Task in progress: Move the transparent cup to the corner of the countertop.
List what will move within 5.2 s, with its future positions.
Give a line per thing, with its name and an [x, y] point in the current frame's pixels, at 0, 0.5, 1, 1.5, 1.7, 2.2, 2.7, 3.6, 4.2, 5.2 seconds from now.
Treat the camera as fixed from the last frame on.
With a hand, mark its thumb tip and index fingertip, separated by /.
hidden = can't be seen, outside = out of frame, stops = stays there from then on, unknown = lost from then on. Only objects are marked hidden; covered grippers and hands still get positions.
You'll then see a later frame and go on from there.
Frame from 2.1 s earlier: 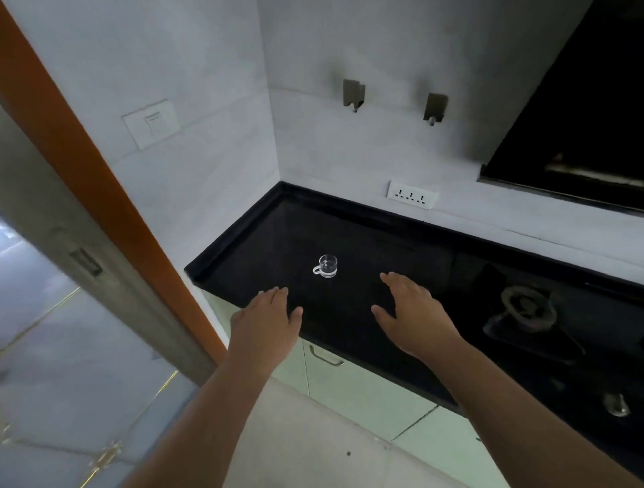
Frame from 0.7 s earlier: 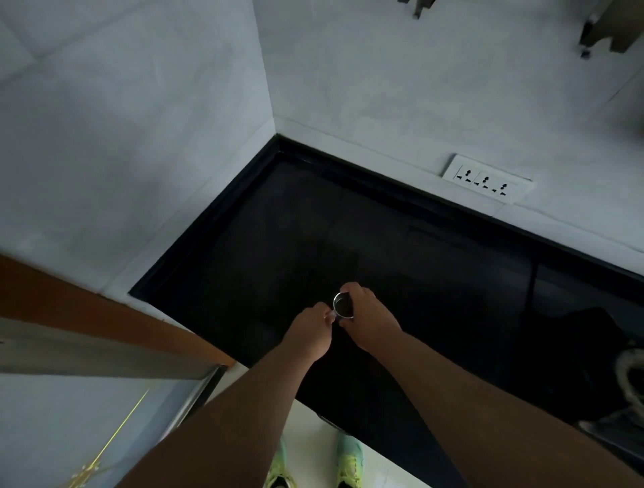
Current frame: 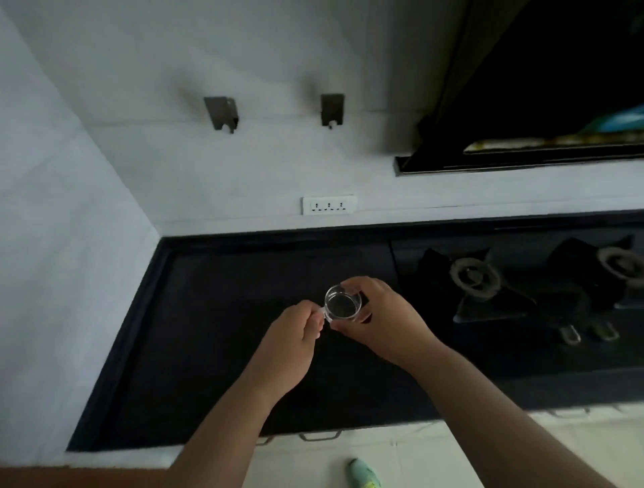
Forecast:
small transparent cup with handle: [342, 303] outside outside outside outside outside outside outside outside outside
left hand: [320, 313]/[328, 325] [624, 434]/[615, 468] outside outside outside outside outside outside outside outside
right hand: [330, 325]/[341, 286] outside outside outside outside outside outside outside outside outside

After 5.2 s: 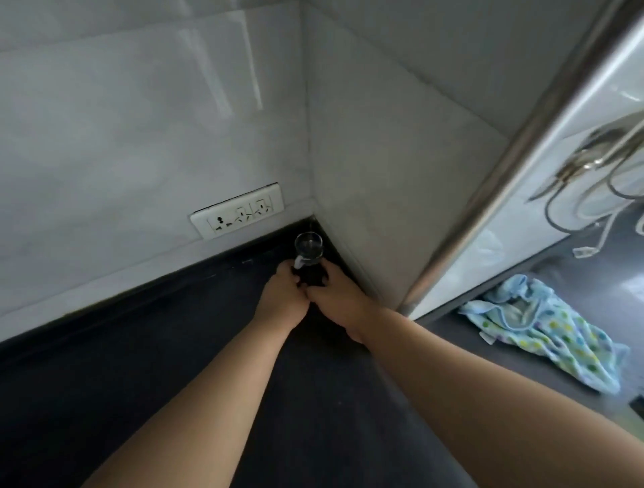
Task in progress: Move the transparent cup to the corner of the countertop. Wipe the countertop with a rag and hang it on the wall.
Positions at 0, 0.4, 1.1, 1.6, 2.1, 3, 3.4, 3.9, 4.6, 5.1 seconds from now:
light blue polka-dot rag: [546, 330] [546, 330] [530, 316] [566, 347] hidden hidden hidden hidden hidden hidden
left hand: [304, 284]/[298, 263] [378, 369]/[381, 350] [546, 363]/[563, 304] [557, 355]/[572, 310] unknown
right hand: [312, 295]/[303, 268] [432, 357]/[419, 339] [578, 362]/[565, 348] [627, 348]/[593, 317] unknown

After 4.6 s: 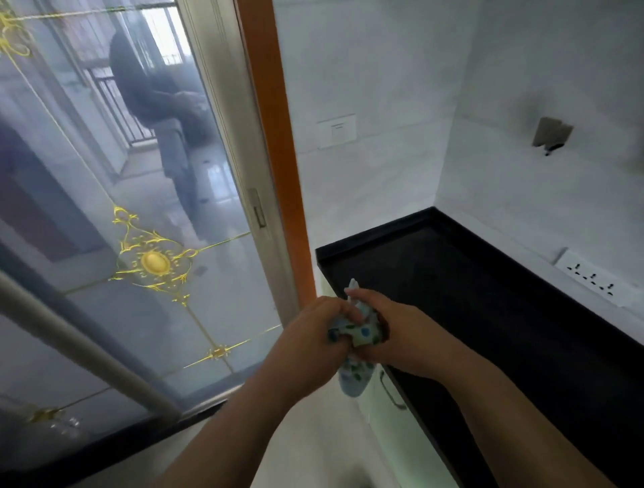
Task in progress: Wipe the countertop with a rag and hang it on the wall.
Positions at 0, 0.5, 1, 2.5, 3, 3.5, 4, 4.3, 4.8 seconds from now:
light blue polka-dot rag: [357, 337] [386, 261] [407, 259] [423, 314] [439, 304] [464, 290] [499, 324] [473, 304] [435, 290]
left hand: [346, 342]/[361, 324] [378, 246]/[379, 235] [387, 229]/[390, 226] [422, 305]/[429, 290] [442, 295]/[448, 279] [470, 278]/[473, 265] [503, 317]/[513, 307] [477, 296]/[486, 284] [435, 283]/[439, 270]
right hand: [352, 353]/[346, 286] [392, 257]/[402, 253] [440, 277]/[446, 278] [435, 315]/[461, 309] [444, 300]/[470, 295] [474, 284]/[492, 279] [512, 323]/[543, 324] [485, 299]/[514, 299] [443, 285]/[462, 280]

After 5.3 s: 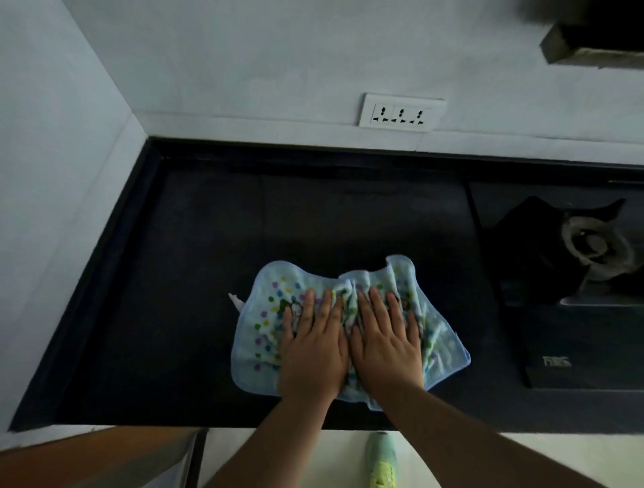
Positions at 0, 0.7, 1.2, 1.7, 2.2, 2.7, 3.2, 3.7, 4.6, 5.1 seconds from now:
light blue polka-dot rag: [348, 330] [482, 370] hidden outside outside outside outside hidden hidden hidden
left hand: [344, 331]/[337, 302] [460, 239]/[518, 227] unknown
right hand: [355, 324]/[364, 291] [492, 294]/[453, 296] unknown

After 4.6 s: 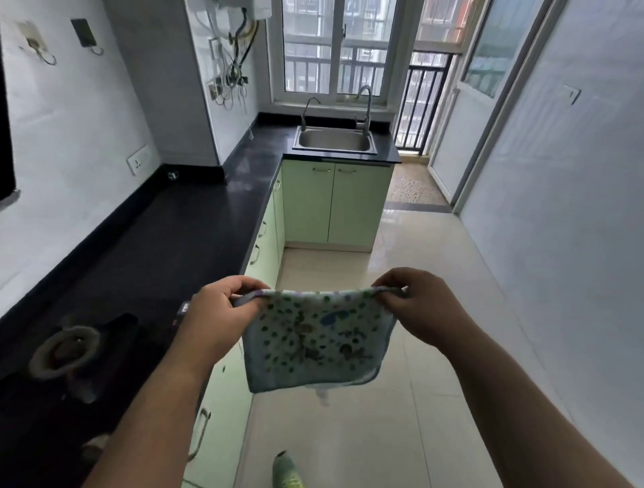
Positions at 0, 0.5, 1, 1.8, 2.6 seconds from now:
light blue polka-dot rag: [317, 338] [288, 190] [220, 127] [36, 71] [42, 135]
left hand: [265, 300]/[271, 295] [250, 183]/[254, 179] [177, 122]/[189, 118] outside [5, 124]/[3, 134]
right hand: [381, 292]/[371, 291] [326, 177]/[321, 175] [241, 103]/[238, 99] [62, 48]/[28, 33] [23, 106]/[14, 110]

